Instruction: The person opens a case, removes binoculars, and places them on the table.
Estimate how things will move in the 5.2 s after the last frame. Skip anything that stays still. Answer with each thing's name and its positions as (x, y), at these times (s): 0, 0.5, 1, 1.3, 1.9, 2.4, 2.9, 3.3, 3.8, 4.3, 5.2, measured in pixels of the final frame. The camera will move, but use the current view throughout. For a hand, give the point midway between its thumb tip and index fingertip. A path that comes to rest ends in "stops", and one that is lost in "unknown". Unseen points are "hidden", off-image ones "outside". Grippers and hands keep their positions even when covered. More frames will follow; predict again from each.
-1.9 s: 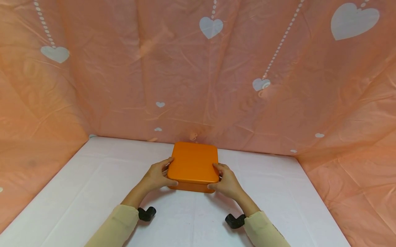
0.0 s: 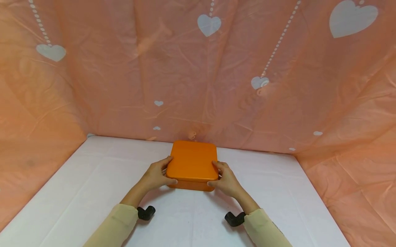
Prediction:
right hand: (208, 172) (207, 172) (208, 172) (208, 172) (208, 172) (208, 171) (208, 171) (208, 170) (208, 170) (208, 168) (206, 164)

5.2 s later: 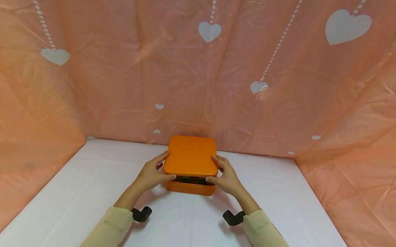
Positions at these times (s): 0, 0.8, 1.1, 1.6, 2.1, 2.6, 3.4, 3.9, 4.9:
orange square lid: (191, 155) (183, 151) (179, 151) (169, 152) (158, 153) (145, 157) (131, 165) (124, 175) (123, 183)
left hand: (170, 164) (161, 161) (156, 161) (146, 164) (135, 167) (121, 171) (105, 182) (98, 191) (98, 199)
right hand: (206, 166) (198, 161) (194, 161) (186, 162) (176, 162) (164, 165) (152, 175) (146, 182) (142, 191)

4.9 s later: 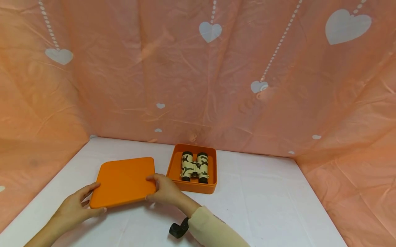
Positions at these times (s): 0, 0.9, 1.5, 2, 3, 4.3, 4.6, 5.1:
left hand: (100, 196) (104, 199) (104, 202) (104, 203) (128, 182) (169, 166) (171, 167) (172, 169)
right hand: (143, 189) (146, 192) (146, 195) (145, 194) (158, 188) (188, 168) stops

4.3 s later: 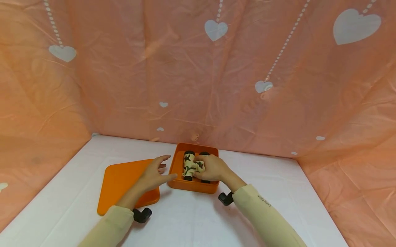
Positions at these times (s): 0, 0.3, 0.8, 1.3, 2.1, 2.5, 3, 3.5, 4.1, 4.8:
camouflage binoculars: (197, 166) (197, 166) (197, 166) (197, 166) (197, 166) (197, 166) (196, 164) (197, 163) (198, 161) (204, 159)
right hand: (191, 167) (193, 168) (192, 169) (192, 169) (192, 169) (192, 168) (192, 166) (192, 165) (194, 163) (201, 161)

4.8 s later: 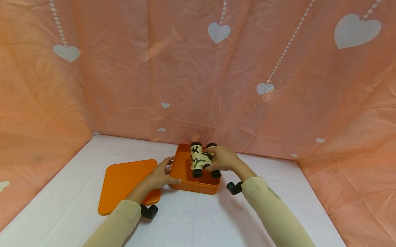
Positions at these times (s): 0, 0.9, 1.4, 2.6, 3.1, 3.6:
camouflage binoculars: (205, 159) (224, 158) (233, 160) (243, 168) (243, 172) (243, 174)
right hand: (202, 161) (221, 160) (231, 161) (241, 169) (241, 173) (240, 176)

